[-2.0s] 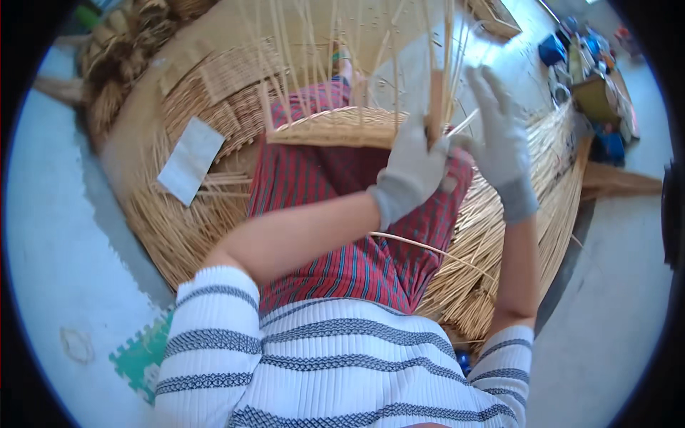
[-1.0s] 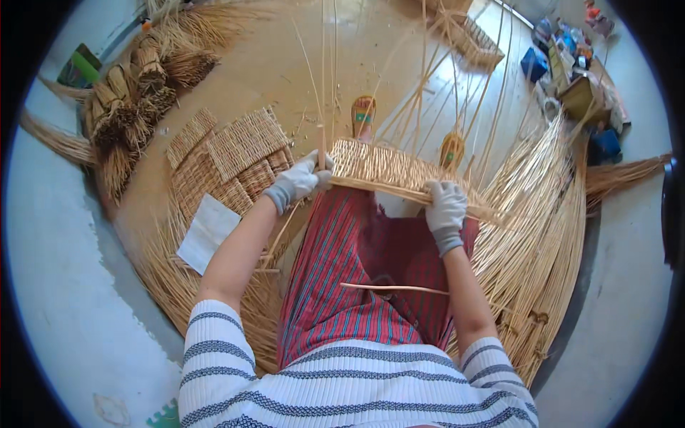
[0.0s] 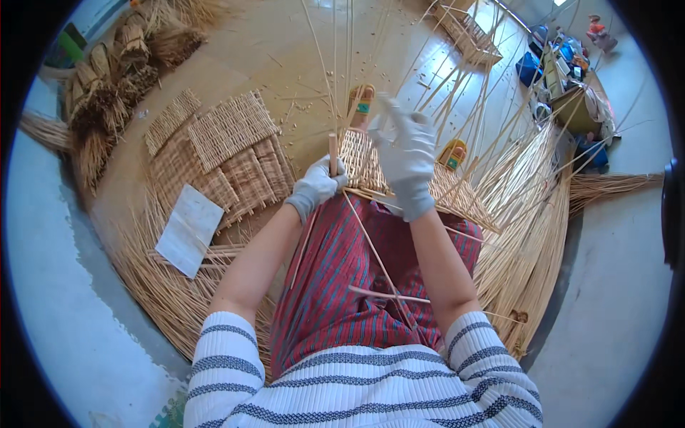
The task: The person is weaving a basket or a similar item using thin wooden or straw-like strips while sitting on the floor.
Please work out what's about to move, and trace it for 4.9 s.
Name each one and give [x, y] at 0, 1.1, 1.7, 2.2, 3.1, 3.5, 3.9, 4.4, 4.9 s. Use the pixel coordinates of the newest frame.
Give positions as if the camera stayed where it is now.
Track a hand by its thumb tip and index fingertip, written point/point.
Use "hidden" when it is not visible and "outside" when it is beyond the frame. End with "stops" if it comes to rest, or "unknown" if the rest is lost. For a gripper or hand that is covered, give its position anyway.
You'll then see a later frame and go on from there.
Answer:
partly woven wicker basket with upright stakes: [377, 169] [417, 176] [394, 167] [410, 172] [400, 164] [390, 163] [400, 166] [419, 174] [410, 169]
left hand: [345, 176]/[339, 171] [355, 175]/[348, 167] [369, 179]/[347, 171] [365, 175]/[344, 171] [360, 170]/[339, 171] [363, 173]/[341, 170] [360, 172]/[336, 171] [362, 172]/[338, 170] [355, 173]/[331, 173]
right hand: [371, 134]/[380, 95] [374, 172]/[372, 163] [398, 168]/[404, 156] [403, 215]/[412, 214] [415, 170]/[433, 170] [397, 130]/[405, 98] [411, 194]/[416, 177] [376, 155]/[374, 157] [365, 136]/[360, 146]

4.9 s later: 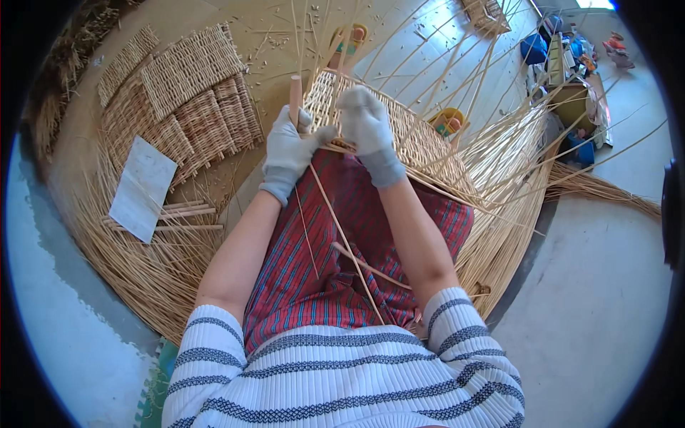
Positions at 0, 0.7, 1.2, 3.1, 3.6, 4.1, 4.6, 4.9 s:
partly woven wicker basket with upright stakes: [401, 134] [356, 115] [374, 118] [385, 121] [389, 134] [373, 121] stops
left hand: [334, 129]/[304, 125] [308, 144]/[306, 114] [327, 136]/[305, 109] [363, 154]/[376, 137] [359, 144]/[368, 137] [368, 144]/[368, 135] [382, 164]/[398, 151] [375, 162]/[395, 146]
right hand: [354, 88]/[345, 98] [371, 115]/[360, 109] [351, 155]/[368, 121] [376, 168]/[393, 121] [426, 188]/[412, 184] [476, 117]/[521, 106] [403, 63]/[390, 75] [434, 78]/[426, 87]

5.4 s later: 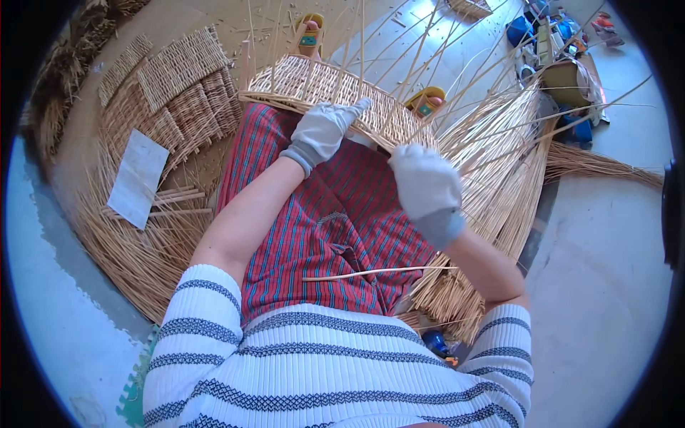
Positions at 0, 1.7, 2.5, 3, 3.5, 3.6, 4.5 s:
left hand: [342, 122]/[364, 99] [340, 122]/[357, 114] [372, 143]/[387, 133] [353, 143]/[372, 134] [366, 161]/[380, 141] [372, 157]/[386, 142] [378, 155]/[390, 149]
right hand: [411, 159]/[416, 158] [410, 77]/[428, 39] [395, 45]/[387, 41] [421, 157]/[434, 138] [393, 49]/[387, 57] [395, 51]/[388, 58] [409, 96]/[400, 103]

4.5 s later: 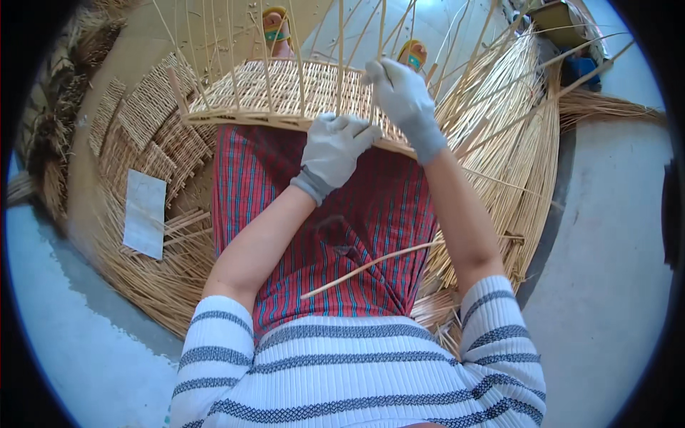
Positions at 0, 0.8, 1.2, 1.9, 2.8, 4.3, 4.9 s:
partly woven wicker basket with upright stakes: [310, 94] [322, 94] [317, 98] [318, 95] [319, 96] [306, 90] [326, 91]
single loose reed strip: [372, 263] [372, 263] [372, 263] [372, 263] [407, 215] [473, 185] [464, 203]
left hand: [362, 142]/[376, 133] [365, 140]/[369, 137] [366, 135]/[372, 129] [390, 151]/[406, 136] [370, 187]/[374, 182] [392, 161]/[404, 131] [392, 157]/[399, 129]
right hand: [378, 70]/[372, 80] [431, 143]/[458, 109] [558, 124]/[645, 174] [402, 26]/[394, 35] [421, 188]/[410, 167] [389, 158]/[385, 146] [455, 188]/[444, 181]

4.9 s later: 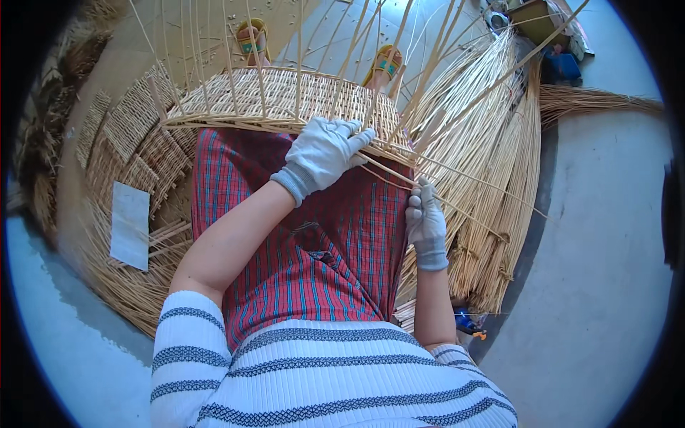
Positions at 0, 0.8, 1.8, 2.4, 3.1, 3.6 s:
single loose reed strip: [439, 199] [406, 188] [406, 200] [383, 184] [403, 196] [400, 192]
left hand: [363, 158]/[368, 131] [358, 128]/[358, 124] [375, 152]/[386, 138] [370, 154]/[382, 141] [363, 147]/[386, 132] [376, 150]/[387, 135]
right hand: [429, 185]/[418, 179] [397, 102]/[420, 57] [382, 68]/[384, 84] [412, 156]/[391, 178] [406, 106]/[451, 81] [394, 161]/[416, 146]

